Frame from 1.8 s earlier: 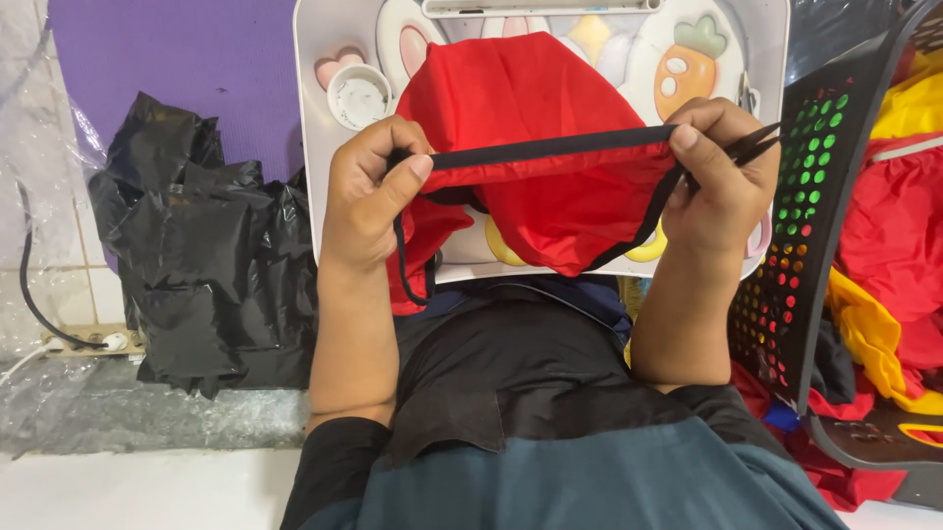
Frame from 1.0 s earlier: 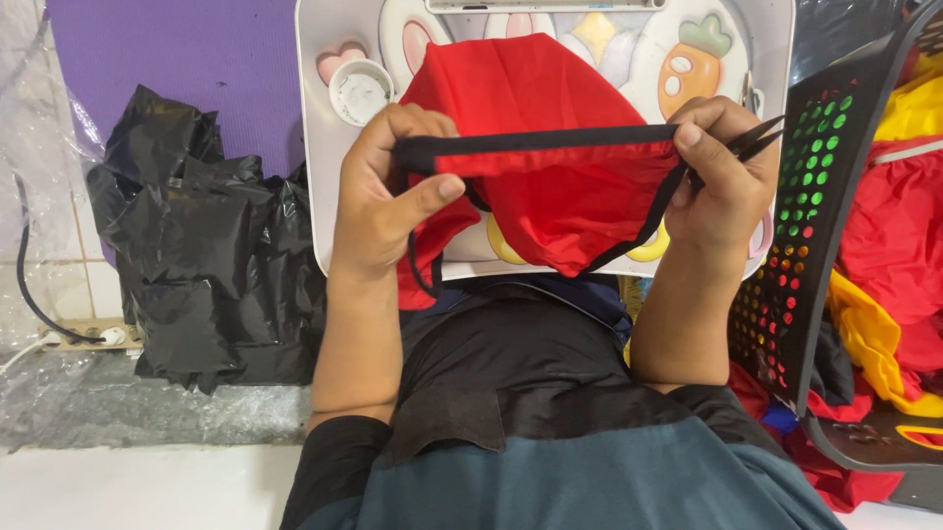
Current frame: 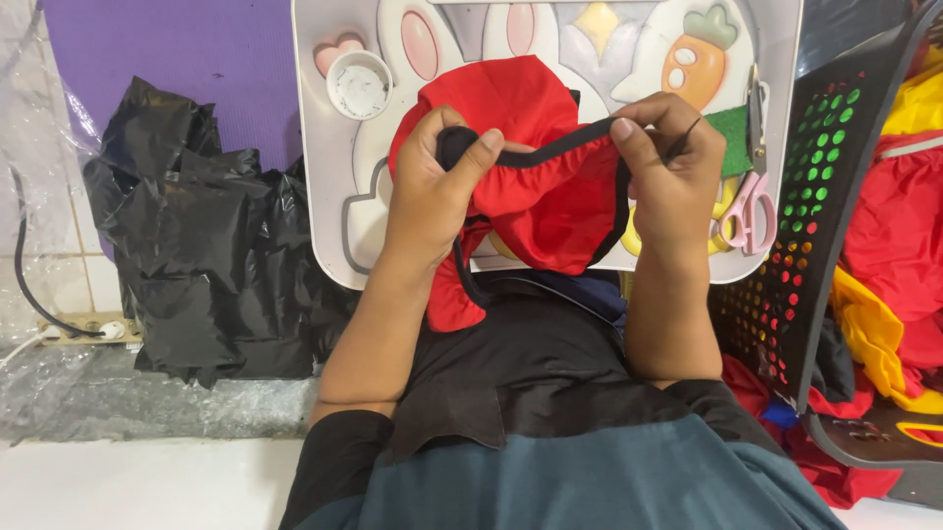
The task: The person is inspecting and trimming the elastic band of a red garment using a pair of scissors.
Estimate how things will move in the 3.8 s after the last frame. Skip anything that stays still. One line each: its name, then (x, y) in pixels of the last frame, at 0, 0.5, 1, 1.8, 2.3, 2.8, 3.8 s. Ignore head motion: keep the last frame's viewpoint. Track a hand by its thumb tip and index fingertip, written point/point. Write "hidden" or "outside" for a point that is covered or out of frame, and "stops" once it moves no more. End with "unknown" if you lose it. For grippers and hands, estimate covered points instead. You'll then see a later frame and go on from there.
red garment with black elastic trim: (513, 169) (497, 163) (495, 160) (498, 163) (498, 161) (511, 157) (510, 158)
black thread snips: (678, 144) (582, 215) (603, 163) (631, 155) (622, 159) (707, 142) hidden
green sponge: (729, 141) (729, 141) (729, 141) (729, 141) (729, 141) (713, 123) (731, 122)
left hand: (508, 131)/(478, 157) (504, 138)/(480, 162) (507, 135)/(485, 161) (477, 134)/(479, 160) (542, 187)/(494, 151) (513, 178)/(486, 137) (524, 172)/(503, 152)
right hand: (620, 125)/(618, 121) (528, 168)/(541, 149) (583, 146)/(561, 141) (578, 150)/(572, 143) (570, 158)/(569, 147) (681, 122)/(696, 100) (742, 138)/(751, 119)

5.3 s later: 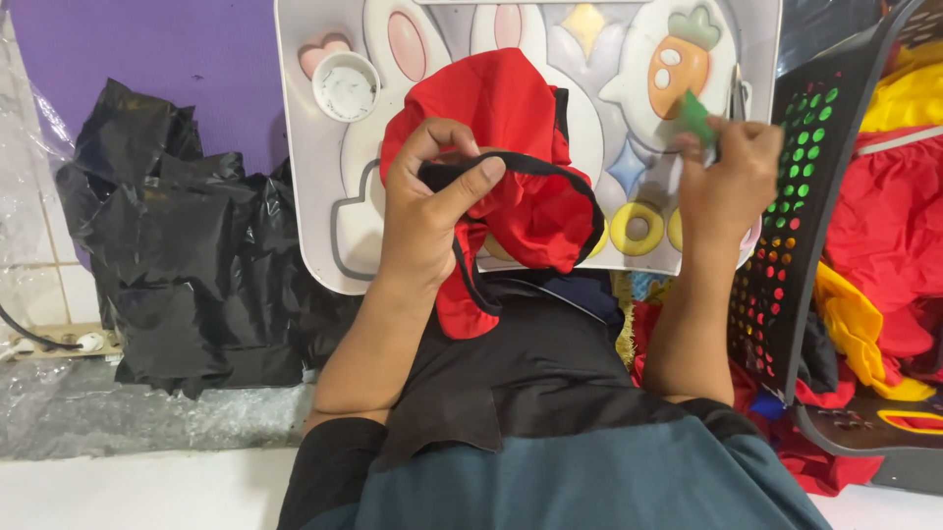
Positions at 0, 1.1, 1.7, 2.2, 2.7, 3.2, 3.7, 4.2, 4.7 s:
black thread snips: hidden (667, 155) (663, 159) (667, 155) (671, 151) (667, 149) (601, 161) (632, 157) (591, 172)
left hand: (498, 172)/(469, 154) (451, 148)/(463, 200) (437, 137)/(468, 191) (460, 159)/(470, 179) (453, 167)/(463, 186) (463, 173)/(479, 187) (491, 157)/(513, 156) (499, 163)/(520, 148) (533, 178)/(531, 161)
right hand: (688, 139)/(710, 121) (632, 150)/(624, 158) (628, 156)/(621, 161) (636, 150)/(624, 157) (635, 146)/(627, 155) (634, 143)/(624, 153) (568, 159)/(569, 161) (604, 168)/(633, 97) (571, 186)/(578, 146)

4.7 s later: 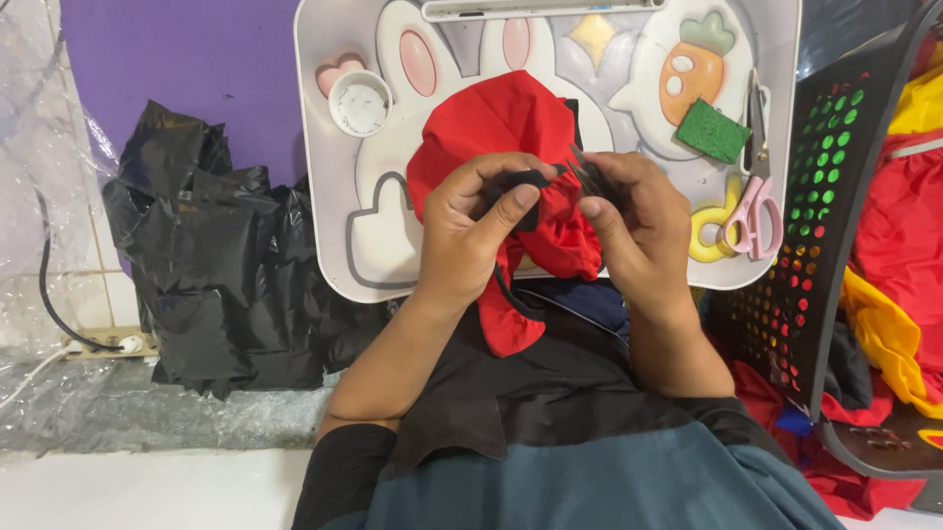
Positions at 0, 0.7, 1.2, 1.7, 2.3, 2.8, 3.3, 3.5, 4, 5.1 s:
black thread snips: (595, 181) (569, 195) (602, 185) (569, 197) (580, 192) (564, 198) (578, 194) (565, 199) (566, 201) (601, 201)
left hand: (536, 188)/(535, 172) (539, 194)/(541, 181) (536, 193)/(537, 183) (537, 197)/(537, 190) (530, 193)/(536, 184) (538, 202)/(541, 192) (535, 195)/(538, 186) (538, 200)/(541, 191) (538, 203)/(542, 193) (552, 209)/(552, 184)
right hand: (575, 195)/(583, 156) (559, 208)/(569, 169) (590, 196)/(597, 162) (555, 214)/(563, 178) (566, 212)/(568, 175) (554, 218)/(562, 179) (565, 213)/(570, 177) (557, 218)/(560, 178) (555, 215)/(562, 181) (554, 202)/(563, 187)

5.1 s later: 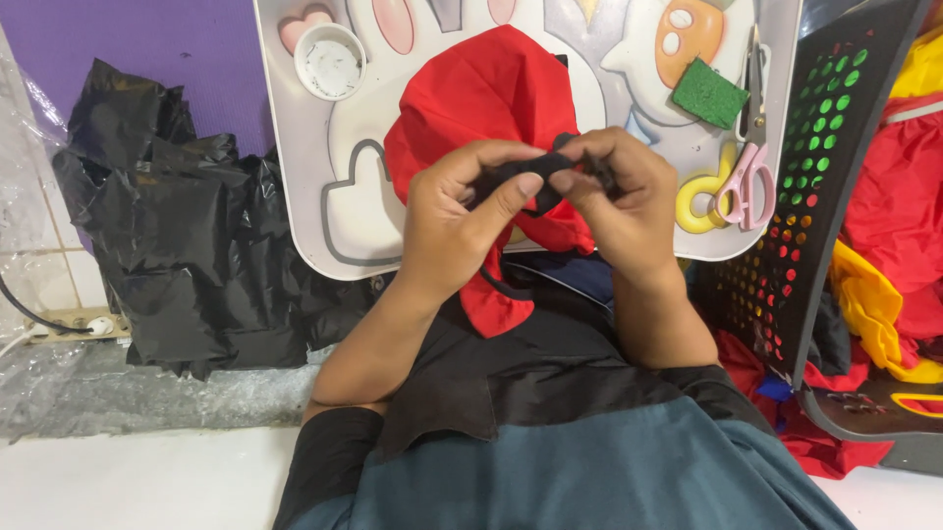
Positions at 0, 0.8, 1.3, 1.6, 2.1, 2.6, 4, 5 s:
black thread snips: (601, 174) (612, 152) (594, 155) (601, 141) (603, 145) (571, 176) (576, 173) (605, 161)
left hand: (549, 184)/(549, 156) (511, 166)/(537, 168) (527, 176)/(542, 169) (511, 164)/(530, 159) (513, 177)/(512, 152) (517, 169)/(518, 157) (520, 169)/(521, 160) (530, 183)/(528, 168)
right hand: (551, 175)/(561, 158) (583, 167)/(573, 161) (567, 168)/(557, 159) (584, 164)/(576, 137) (602, 169)/(611, 117) (564, 190)/(570, 145) (572, 187)/(570, 148) (616, 177)/(607, 141)

